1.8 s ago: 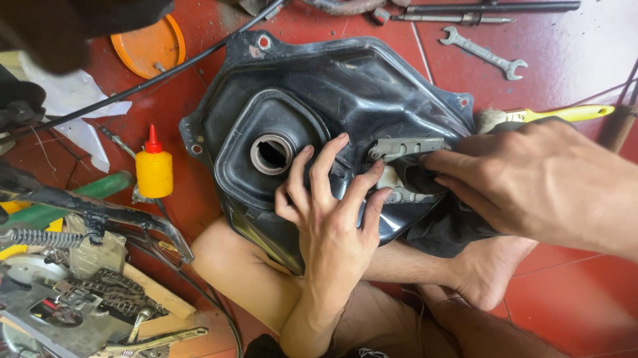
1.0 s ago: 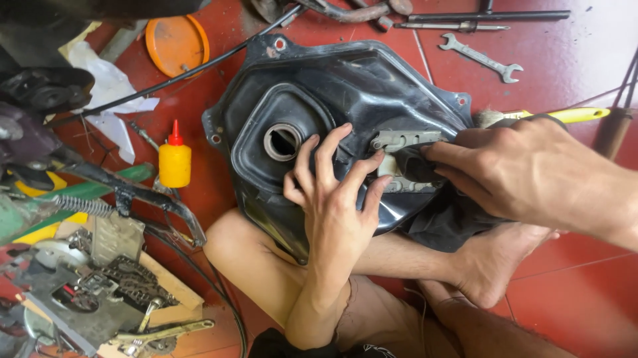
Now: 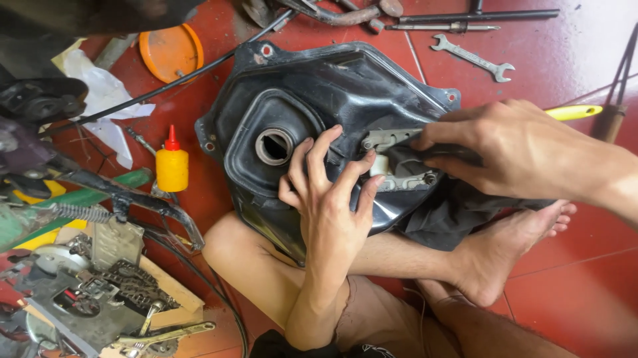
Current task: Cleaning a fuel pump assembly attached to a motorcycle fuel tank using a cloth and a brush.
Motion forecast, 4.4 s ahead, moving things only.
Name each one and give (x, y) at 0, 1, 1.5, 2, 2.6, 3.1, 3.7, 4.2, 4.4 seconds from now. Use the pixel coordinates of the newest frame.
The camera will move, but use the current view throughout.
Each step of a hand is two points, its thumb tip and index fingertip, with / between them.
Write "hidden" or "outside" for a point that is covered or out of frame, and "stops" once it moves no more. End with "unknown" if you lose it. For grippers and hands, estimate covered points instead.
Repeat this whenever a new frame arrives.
dark grey cloth with gold print: (463, 196) (474, 191) (471, 191) (468, 191) (464, 189) (484, 186) (504, 204) (483, 191) (475, 210)
black motorcycle fuel tank with pump assembly: (327, 142) (327, 142) (327, 140) (327, 142) (325, 142) (326, 140) (325, 144) (327, 123) (327, 123)
left hand: (387, 181)/(376, 159) (386, 184)/(376, 162) (385, 184)/(376, 163) (385, 186)/(375, 164) (383, 185)/(373, 165) (383, 184)/(373, 158) (369, 181)/(361, 160) (406, 230)/(420, 205) (412, 235)/(425, 222)
right hand: (449, 166)/(428, 149) (496, 162)/(470, 143) (488, 154)/(464, 139) (493, 160)/(469, 144) (479, 153)/(454, 138) (524, 183)/(513, 150) (509, 256)/(530, 215) (419, 258)/(425, 223) (589, 131)/(584, 99)

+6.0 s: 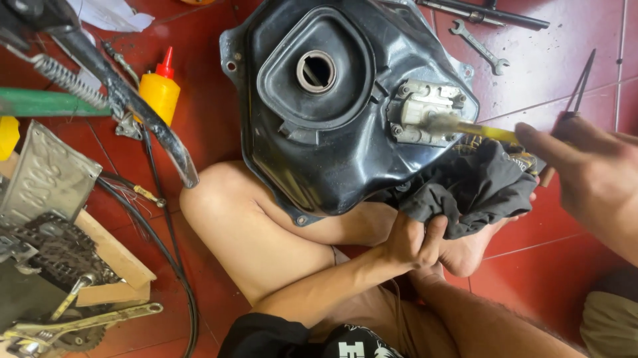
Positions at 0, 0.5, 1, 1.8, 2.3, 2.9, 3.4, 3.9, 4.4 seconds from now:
dark grey cloth with gold print: (474, 189) (484, 186) (482, 192) (472, 188) (466, 193) (460, 192) (461, 192) (468, 186) (470, 186)
yellow-handled paintbrush: (490, 132) hidden hidden (536, 165) (509, 154) (526, 161) (502, 164) (523, 135) (545, 80)
left hand: (444, 221)/(452, 215) (452, 268)/(463, 253) (457, 258)/(466, 245) (446, 215)/(455, 211) (449, 209)/(455, 202) (451, 209)/(457, 195) (453, 211)/(457, 205) (451, 209)/(457, 199) (451, 208)/(454, 210)

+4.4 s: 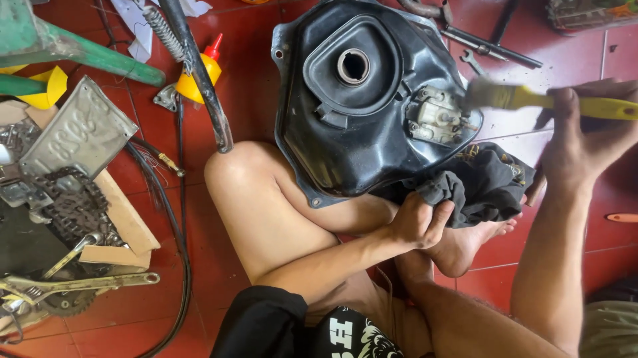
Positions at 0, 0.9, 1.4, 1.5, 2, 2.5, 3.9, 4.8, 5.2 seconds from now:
dark grey cloth with gold print: (474, 184) (481, 194) (490, 202) (492, 202) (491, 199) (492, 200) (482, 201) (487, 197) (481, 182)
yellow-handled paintbrush: (548, 100) (547, 110) (532, 158) (546, 157) (555, 152) (568, 134) (551, 183) (556, 142) (531, 107)
left hand: (454, 203)/(456, 204) (451, 209)/(456, 211) (451, 208)/(455, 208) (449, 205)/(453, 203) (448, 204)/(451, 201) (450, 205)/(455, 206) (440, 202)/(444, 188) (447, 205)/(452, 205) (507, 212)/(498, 167)
right hand: (550, 94)/(580, 95) (572, 105)/(591, 105) (553, 153)/(565, 156) (564, 150)/(581, 155) (576, 143)/(600, 145) (582, 126)/(606, 136) (550, 178)/(576, 190) (548, 187)/(595, 182) (472, 217)/(504, 191)

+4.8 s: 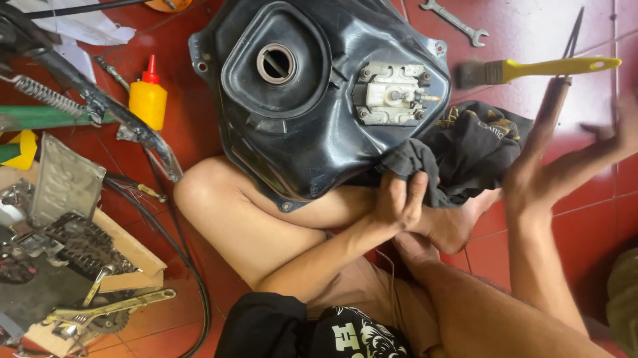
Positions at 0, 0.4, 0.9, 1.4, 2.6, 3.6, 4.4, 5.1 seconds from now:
dark grey cloth with gold print: (467, 152) (454, 138) (456, 134) (463, 136) (452, 139) (456, 138) stops
yellow-handled paintbrush: (528, 69) (464, 88) stops
black motorcycle fuel tank with pump assembly: (315, 85) (315, 85) (315, 85) (316, 90) stops
left hand: (424, 173)/(431, 171) (477, 175)/(469, 116) (402, 96)/(393, 77) (396, 108)/(384, 60) (396, 110)/(385, 60) (397, 109)/(387, 62) stops
right hand: (540, 119)/(591, 103) (458, 176)/(484, 141) (452, 164)/(445, 128) (457, 160)/(434, 129) (467, 158)/(445, 132) (467, 160)/(444, 135) (463, 162)/(440, 143) (451, 157)/(430, 142)

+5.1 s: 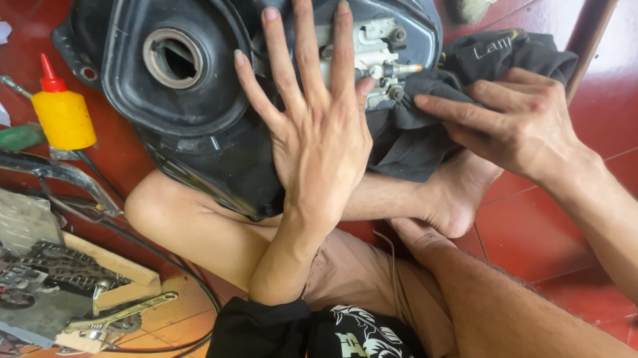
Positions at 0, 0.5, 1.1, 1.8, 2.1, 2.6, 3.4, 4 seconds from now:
dark grey cloth with gold print: (467, 89) (475, 96) (446, 98) (434, 106) (432, 99) (434, 96) (452, 97) (465, 105)
black motorcycle fuel tank with pump assembly: (255, 70) (256, 63) (232, 59) (229, 73) (222, 78) (221, 78) (200, 115) (199, 112)
left hand: (368, 70)/(340, 4) (365, 86)/(345, 15) (336, 109)/(332, 44) (334, 118)/(330, 51) (331, 113)/(321, 44) (330, 119)/(310, 45) (177, 138)/(137, 59) (199, 122)/(151, 56)
right hand: (456, 113)/(423, 101) (485, 119)/(452, 107) (455, 93)/(410, 78) (457, 78)/(407, 86) (450, 90)/(408, 73) (458, 85)/(413, 72) (476, 113)/(448, 100) (434, 143)/(407, 132)

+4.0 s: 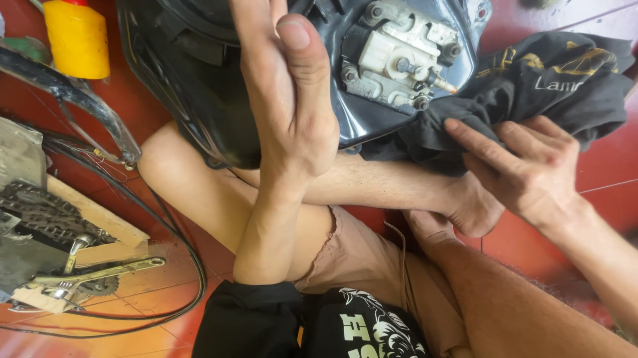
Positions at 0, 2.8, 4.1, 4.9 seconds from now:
dark grey cloth with gold print: (513, 104) (484, 93) (475, 107) (491, 89)
black motorcycle fuel tank with pump assembly: (297, 35) hidden (267, 54) (279, 48)
right hand: (469, 141)/(451, 123) (435, 112)/(420, 73) (377, 126)/(369, 68) (442, 123)/(422, 83)

